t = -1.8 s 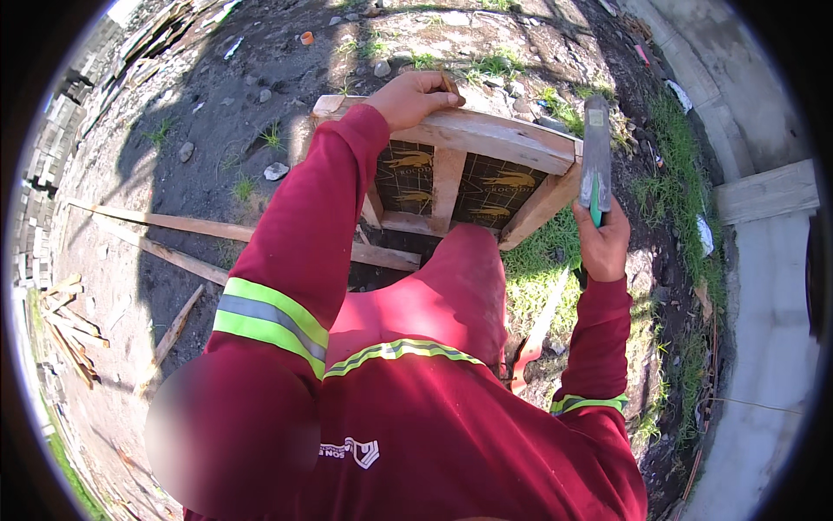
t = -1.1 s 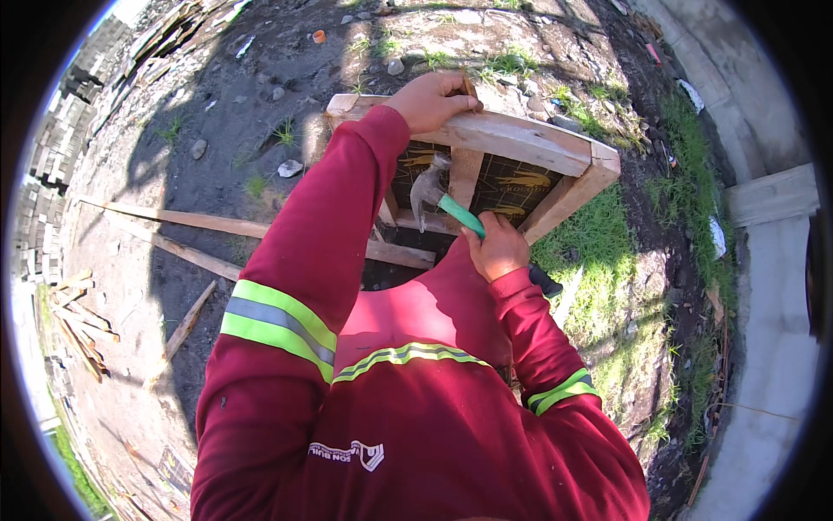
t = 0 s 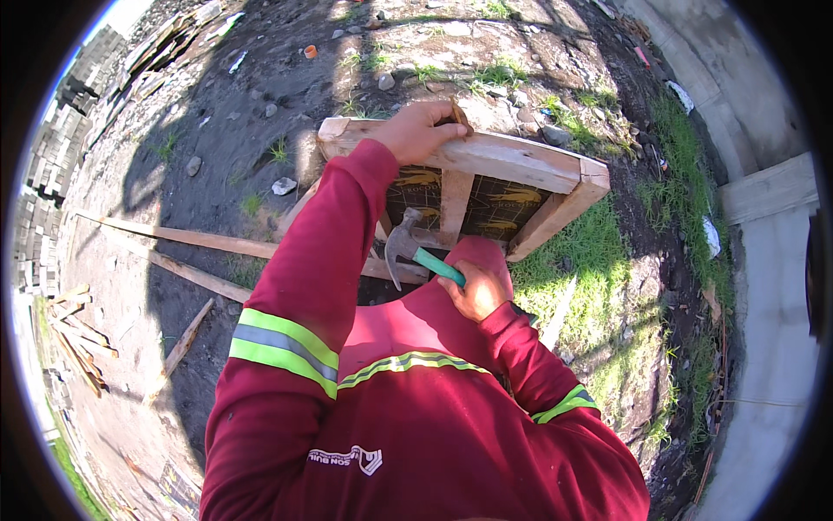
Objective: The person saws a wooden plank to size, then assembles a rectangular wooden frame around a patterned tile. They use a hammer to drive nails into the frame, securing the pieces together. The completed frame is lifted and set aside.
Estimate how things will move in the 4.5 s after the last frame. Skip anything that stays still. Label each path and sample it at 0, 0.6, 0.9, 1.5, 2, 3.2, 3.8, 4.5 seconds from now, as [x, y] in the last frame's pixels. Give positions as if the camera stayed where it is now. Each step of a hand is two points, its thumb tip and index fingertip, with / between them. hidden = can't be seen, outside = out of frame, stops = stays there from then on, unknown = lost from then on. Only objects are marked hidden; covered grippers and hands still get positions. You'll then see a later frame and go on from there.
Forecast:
claw hammer with green and black handle: [450, 272] [474, 301] [461, 317] [459, 304] stops
rusty nail: [459, 115] [463, 112] [466, 105] [463, 97] [461, 95] [458, 97] [459, 104] [464, 104]
left hand: [463, 129]/[464, 127] [466, 127]/[467, 125] [469, 119]/[470, 120] [468, 109]/[469, 110] [466, 107]/[466, 105] [462, 109]/[461, 108] [461, 116]/[463, 116] [465, 118]/[464, 116]
right hand: [443, 279]/[457, 275] [461, 313]/[472, 313] [454, 330]/[462, 329] [449, 318]/[462, 323] [446, 313]/[460, 320] stops

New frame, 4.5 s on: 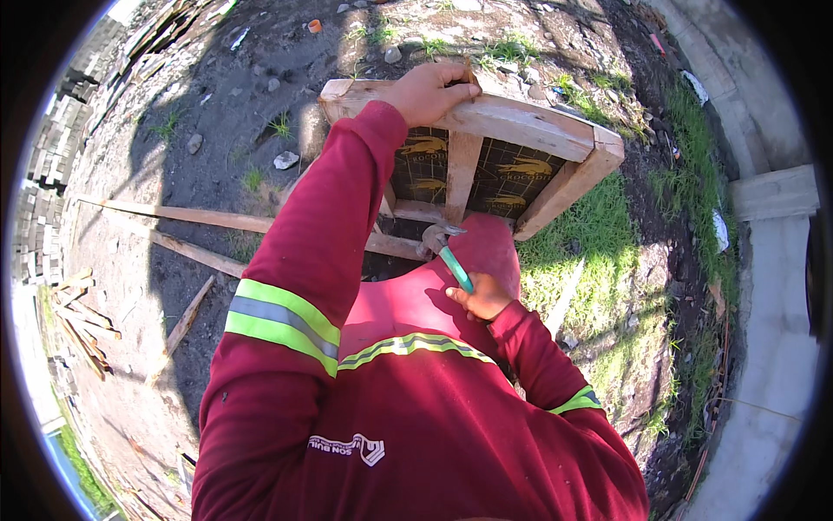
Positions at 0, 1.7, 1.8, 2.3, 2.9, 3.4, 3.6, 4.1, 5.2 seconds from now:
claw hammer with green and black handle: [462, 276] [599, 121] [610, 118] [640, 98] [668, 95] [579, 148] [589, 161] [581, 190] [785, 159]
rusty nail: [472, 76] [475, 89] [475, 90] [476, 91] [476, 94] [476, 100] [476, 97] [472, 109] [472, 109]
left hand: [473, 90]/[472, 88] [481, 106]/[481, 102] [483, 104]/[484, 102] [480, 109]/[479, 103] [478, 113]/[478, 111] [476, 117]/[477, 113] [472, 118]/[474, 112] [449, 155]/[434, 95] [451, 163]/[433, 115]
right hand: [447, 290]/[464, 298] [587, 123]/[578, 132] [599, 123]/[588, 134] [622, 103]/[613, 119] [642, 84]/[623, 100] [560, 147]/[566, 166] [575, 169]/[577, 176] [568, 200]/[575, 202] unknown

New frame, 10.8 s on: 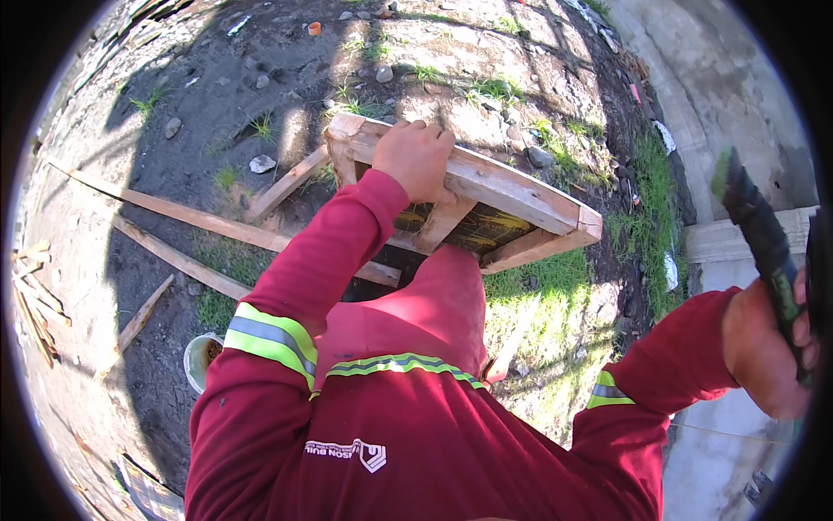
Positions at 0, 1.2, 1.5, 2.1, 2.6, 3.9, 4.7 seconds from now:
claw hammer with green and black handle: [784, 293] [486, 383] [455, 388] hidden hidden hidden hidden
wooden frame with black patterned panel: [453, 208] [436, 199] [406, 175] [337, 213] [292, 244] [279, 195] [460, 198]
left hand: [448, 195]/[439, 150] [413, 174]/[401, 123] [335, 165]/[308, 123] [242, 246]/[215, 217] [259, 314]/[222, 272] [199, 216]/[167, 180] [312, 131]/[286, 92]
right hand: [795, 295]/[775, 280] [484, 376]/[490, 382] [485, 333]/[506, 329] [465, 197]/[488, 164] [356, 234]/[364, 188] [346, 136]/[369, 74] [395, 166]/[414, 126]

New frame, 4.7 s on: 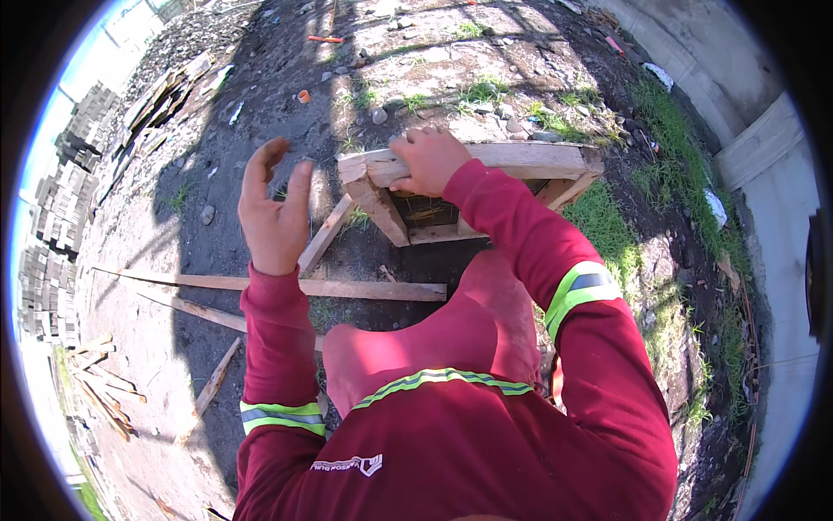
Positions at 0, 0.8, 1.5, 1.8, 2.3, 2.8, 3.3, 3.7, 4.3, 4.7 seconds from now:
claw hammer with green and black handle: hidden [527, 368] [562, 280] [537, 262] [534, 253] [523, 232] [571, 111] [520, 105] stops
wooden frame with black patterned panel: [462, 195] [468, 175] [472, 183] [474, 181] [475, 182] [476, 183] [477, 185] [472, 187] [472, 189] [463, 188]
left hand: [310, 178]/[282, 155] [450, 158]/[439, 117] [475, 161]/[450, 136] [484, 134]/[456, 137] [483, 128]/[454, 140] [485, 131]/[453, 141] [489, 134]/[463, 147] [410, 249]/[404, 241] [357, 419]/[359, 423] [375, 434]/[373, 437]
right hand: [395, 187]/[399, 149] [511, 381]/[533, 379] [549, 292]/[556, 287] [518, 273]/[533, 265] [511, 277]/[532, 260] [503, 245]/[521, 230] [549, 118]/[570, 127] [506, 109]/[530, 110] [503, 111]/[527, 114] [508, 106]/[534, 106]

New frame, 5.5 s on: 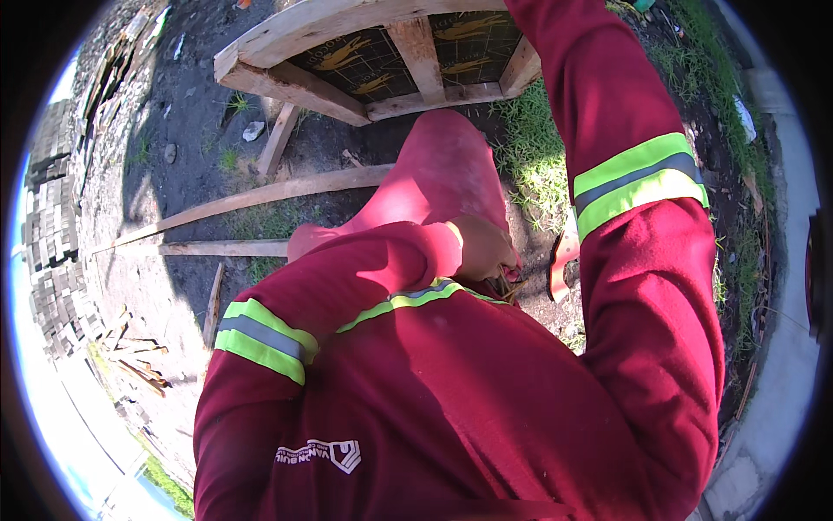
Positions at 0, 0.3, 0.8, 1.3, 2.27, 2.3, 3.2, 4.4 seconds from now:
rusty nail: hidden hidden hidden [460, 128] outside outside outside outside
left hand: [497, 273]/[507, 267] [496, 270]/[498, 269] [496, 271]/[504, 270] [449, 147]/[468, 136] outside outside outside [410, 28]/outside

